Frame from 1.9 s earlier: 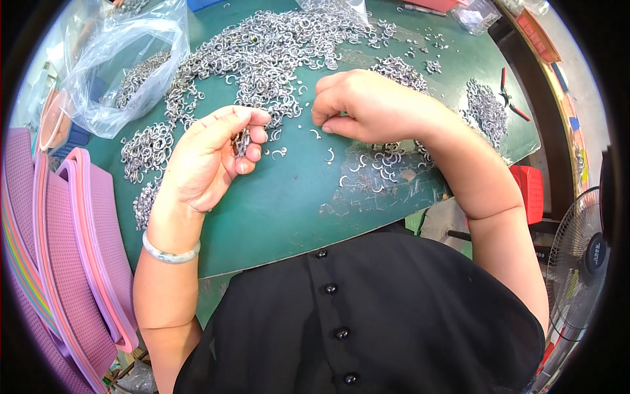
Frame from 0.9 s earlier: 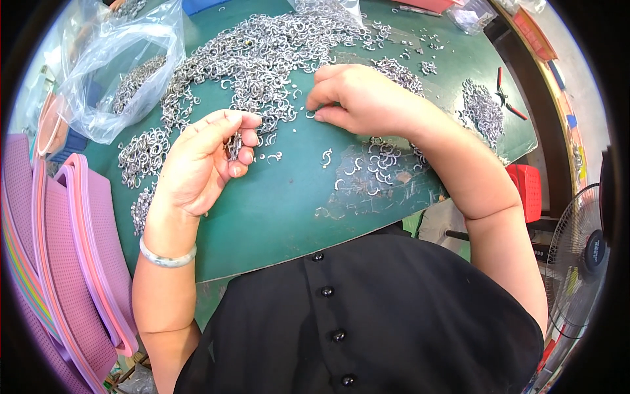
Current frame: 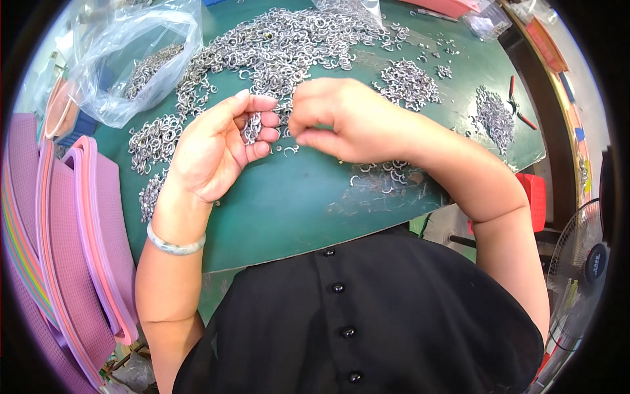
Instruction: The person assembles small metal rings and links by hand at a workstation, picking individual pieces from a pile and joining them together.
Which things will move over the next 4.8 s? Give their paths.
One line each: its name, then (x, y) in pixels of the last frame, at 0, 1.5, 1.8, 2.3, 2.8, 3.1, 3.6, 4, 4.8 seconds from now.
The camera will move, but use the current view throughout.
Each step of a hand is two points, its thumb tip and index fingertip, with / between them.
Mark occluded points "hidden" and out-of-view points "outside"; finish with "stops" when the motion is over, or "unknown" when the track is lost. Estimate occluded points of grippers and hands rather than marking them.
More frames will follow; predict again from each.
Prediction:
bunch of small silver metal hooks: (251, 128) (212, 113) (214, 115) (214, 115) (222, 121) (227, 124) (239, 130) (240, 132) (258, 141)
left hand: (240, 92)/(270, 105) (205, 80)/(228, 81) (210, 82)/(230, 83) (209, 81)/(232, 83) (222, 89)/(240, 93) (227, 93)/(244, 97) (243, 99)/(259, 106) (242, 101)/(261, 106) (266, 110)/(279, 118)
right hand: (304, 138)/(303, 131) (320, 159)/(290, 143) (300, 187)/(270, 167) (334, 129)/(297, 123) (336, 123)/(313, 123) (345, 124)/(338, 121) (348, 132)/(340, 131) (356, 131)/(343, 126) (351, 120)/(351, 115)

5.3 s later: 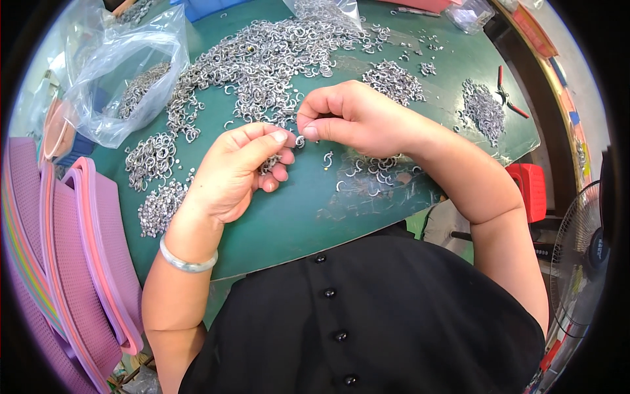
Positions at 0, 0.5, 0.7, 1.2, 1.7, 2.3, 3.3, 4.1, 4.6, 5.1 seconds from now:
bunch of small silver metal hooks: (268, 164) (268, 164) (266, 160) (267, 158) (269, 155) (256, 151) (252, 158) (240, 153) (222, 139) (207, 131)
left hand: (281, 131)/(290, 139) (279, 131)/(286, 143) (276, 131)/(280, 142) (267, 134)/(276, 138) (259, 119)/(282, 133) (251, 118)/(267, 132) (260, 131)/(273, 132) (243, 120)/(256, 130) (221, 112)/(241, 112) (195, 103)/(219, 100)
right hand: (310, 133)/(310, 132) (312, 119)/(306, 115) (326, 120)/(319, 114) (324, 132)/(320, 127) (298, 132)/(291, 126) (312, 138)/(312, 133) (332, 140)/(333, 137) (341, 155)/(334, 152) (363, 117)/(361, 112) (310, 134)/(290, 122)

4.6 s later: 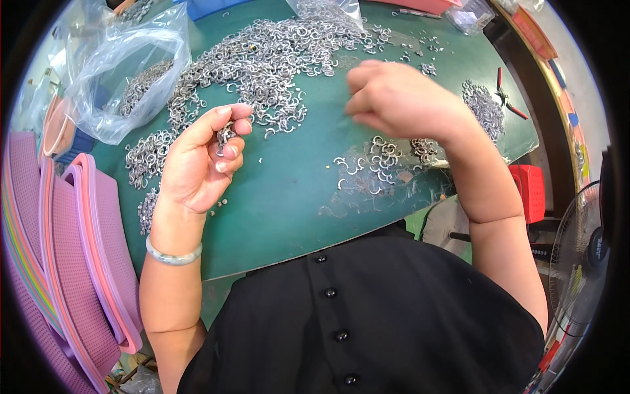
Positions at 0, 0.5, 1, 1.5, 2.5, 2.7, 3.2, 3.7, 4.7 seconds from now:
bunch of small silver metal hooks: (224, 136) (209, 128) (109, 87) hidden hidden hidden hidden hidden hidden
left hand: (224, 109)/(244, 110) (198, 100)/(222, 98) (105, 66)/(110, 66) (150, 58)/(151, 53) (273, 143)/(285, 135) (276, 146)/(294, 137) (283, 142)/(291, 133) (292, 132)/(285, 129) (249, 130)/(249, 125)
right hand: (365, 117)/(362, 112) (312, 133)/(292, 120) (307, 119)/(302, 114) (318, 124)/(310, 117) (336, 120)/(327, 116) (334, 134)/(325, 128) (329, 132)/(330, 126) (314, 123)/(312, 116) (299, 140)/(299, 133)

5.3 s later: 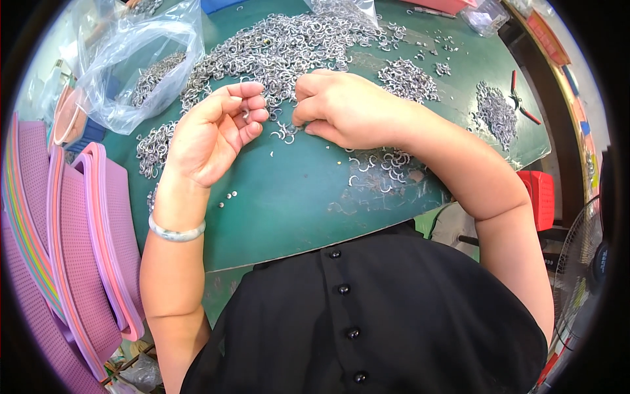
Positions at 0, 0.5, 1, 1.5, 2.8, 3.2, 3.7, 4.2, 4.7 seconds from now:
small bunch of silver open rings: (245, 114) hidden hidden hidden (264, 123) (249, 115) (236, 120) (239, 121) (244, 118)
left hand: (241, 95)/(258, 88) (261, 112)/(271, 110) (268, 115)/(278, 114) (272, 116)/(283, 117) (257, 96)/(283, 103) (235, 86)/(268, 91) (237, 104)/(253, 88) (240, 101)/(257, 92) (229, 87)/(258, 93)
right hand: (313, 125)/(308, 119) (302, 128)/(298, 119) (304, 116)/(300, 113) (325, 118)/(330, 114) (323, 110)/(325, 106) (307, 89)/(297, 87) (319, 105)/(311, 104) (315, 114)/(315, 110) (302, 113)/(301, 109)

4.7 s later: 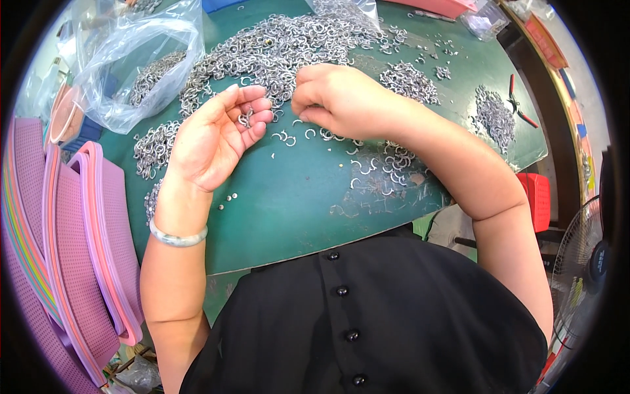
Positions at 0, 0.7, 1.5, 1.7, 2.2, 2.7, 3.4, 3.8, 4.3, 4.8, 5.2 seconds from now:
small bunch of silver open rings: (245, 118) (243, 117) (237, 124) (241, 128) (252, 137) (249, 123) (248, 128) (243, 123) (262, 133) (237, 119) (243, 118)
left hand: (231, 86)/(260, 93) (225, 82)/(256, 89) (241, 94)/(254, 100) (265, 112)/(267, 117) (264, 112)/(267, 117) (245, 111)/(256, 99) (249, 102)/(268, 102) (240, 97)/(259, 100) (245, 92)/(273, 104) (222, 86)/(249, 94) (231, 91)/(256, 98)
right hand: (304, 114)/(304, 110) (278, 106)/(274, 103) (289, 122)/(286, 117) (283, 115)/(283, 109) (287, 111)/(286, 105) (315, 130)/(311, 126) (310, 135)/(311, 129) (310, 133)/(315, 128) (278, 106)/(278, 96) (291, 106)/(294, 101) (270, 92)/(271, 87)

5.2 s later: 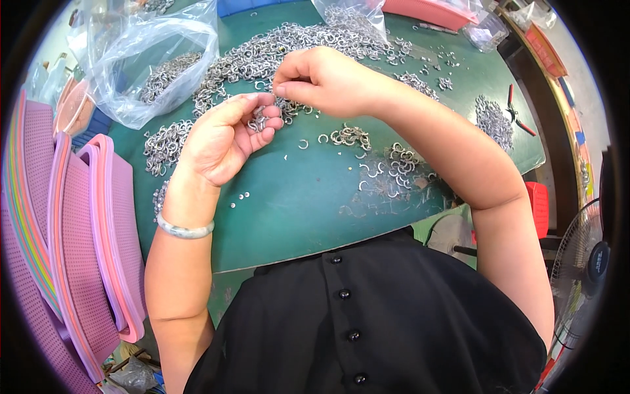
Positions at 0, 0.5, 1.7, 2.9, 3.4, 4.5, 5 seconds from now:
left hand: (247, 93)/(270, 101) (239, 90)/(261, 93) (257, 98)/(278, 103) (267, 112)/(274, 116) (263, 110)/(271, 114) (245, 93)/(262, 107) (245, 90)/(265, 103)
right hand: (284, 96)/(285, 91) (295, 101)/(292, 97) (304, 98)/(300, 95) (332, 111)/(323, 109) (307, 127)/(308, 125) (296, 115)/(295, 111) (272, 107)/(267, 106)

